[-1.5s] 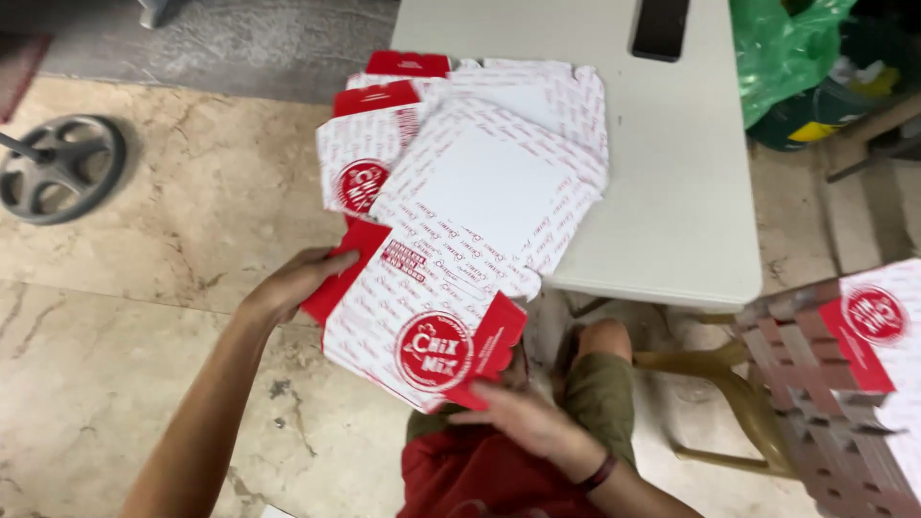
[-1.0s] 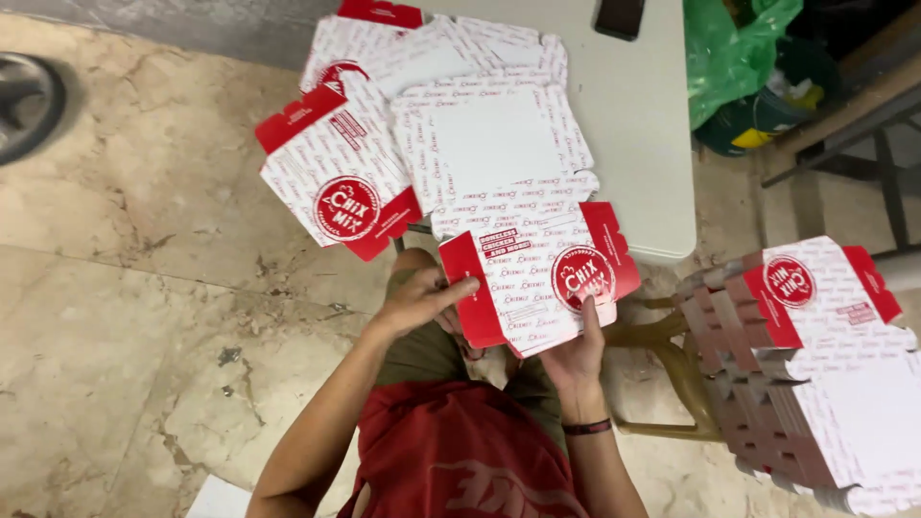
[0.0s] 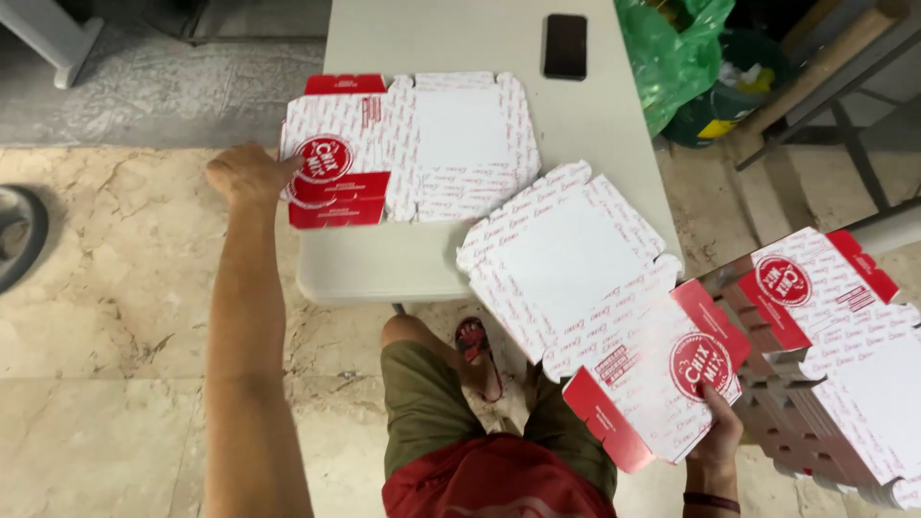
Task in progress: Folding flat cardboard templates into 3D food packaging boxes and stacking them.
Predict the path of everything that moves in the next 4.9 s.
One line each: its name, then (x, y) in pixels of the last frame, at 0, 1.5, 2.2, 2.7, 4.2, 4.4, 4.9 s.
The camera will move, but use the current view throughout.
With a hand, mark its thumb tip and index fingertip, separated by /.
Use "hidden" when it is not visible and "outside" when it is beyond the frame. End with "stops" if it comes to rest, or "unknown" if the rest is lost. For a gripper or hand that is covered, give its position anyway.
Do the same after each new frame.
thick stack of red-and-white box templates: (604, 309) (498, 177) (503, 193) (538, 283) (472, 420) (477, 459) (458, 464)
thin stack of red-and-white box templates: (407, 147) (407, 101) stops
left hand: (312, 147)/(272, 181) (382, 205)/(343, 161) (401, 214)/(367, 189) (390, 304)/(376, 285) (462, 348)/(450, 328) (467, 363)/(462, 384) (414, 371)/(416, 393)
right hand: (707, 384)/(692, 357) (685, 139)/(668, 132) (643, 162)/(659, 134) (695, 285)/(708, 277) (490, 372)/(535, 366) (478, 414)/(515, 397) (436, 436)/(472, 412)

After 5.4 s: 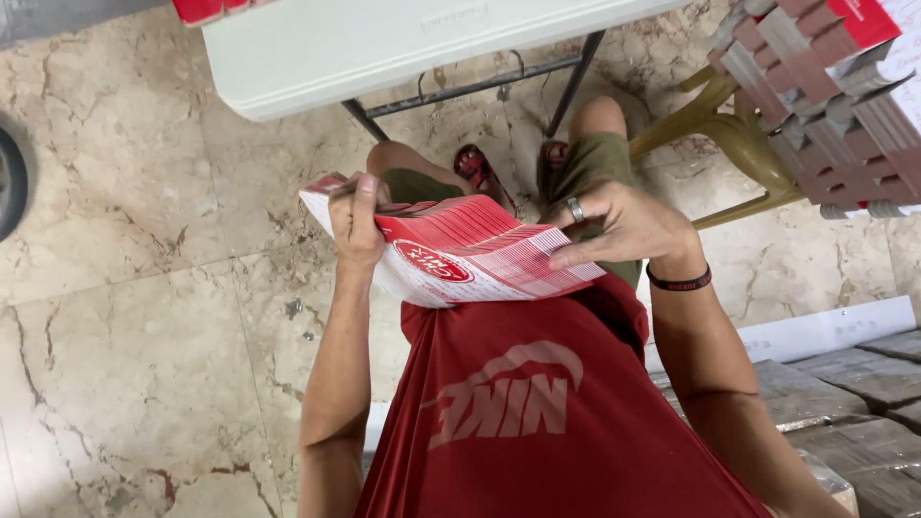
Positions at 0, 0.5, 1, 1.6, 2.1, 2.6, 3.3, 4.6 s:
thick stack of red-and-white box templates: (449, 252) (452, 266) (447, 252) (449, 248) (440, 246) (444, 246) (433, 246) (423, 244)
left hand: (368, 182)/(385, 225) (354, 207)/(379, 247) (351, 213)/(373, 248) (359, 201)/(380, 237) (357, 201)/(381, 236) (358, 202)/(382, 235) (358, 196)/(383, 229) (354, 194)/(380, 228)
right hand: (555, 271)/(542, 249) (550, 273)/(545, 272) (558, 263)/(531, 225) (540, 239)/(525, 193) (534, 262)/(519, 224) (536, 253)/(524, 222) (532, 261)/(525, 207) (510, 264)/(501, 209)

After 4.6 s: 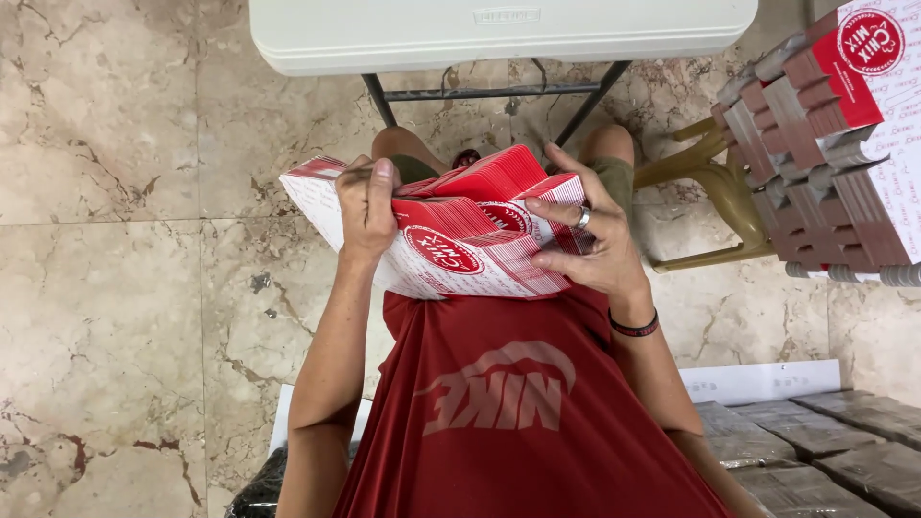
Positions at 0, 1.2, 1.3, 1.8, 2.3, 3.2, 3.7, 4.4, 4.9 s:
right hand: (528, 259)/(530, 203) (532, 250)/(524, 212) (525, 258)/(524, 211) (528, 243)/(528, 211) (517, 261)/(514, 214) (519, 250)/(517, 214) (515, 228)/(505, 221) (506, 257)/(509, 215) (510, 235)/(511, 213)

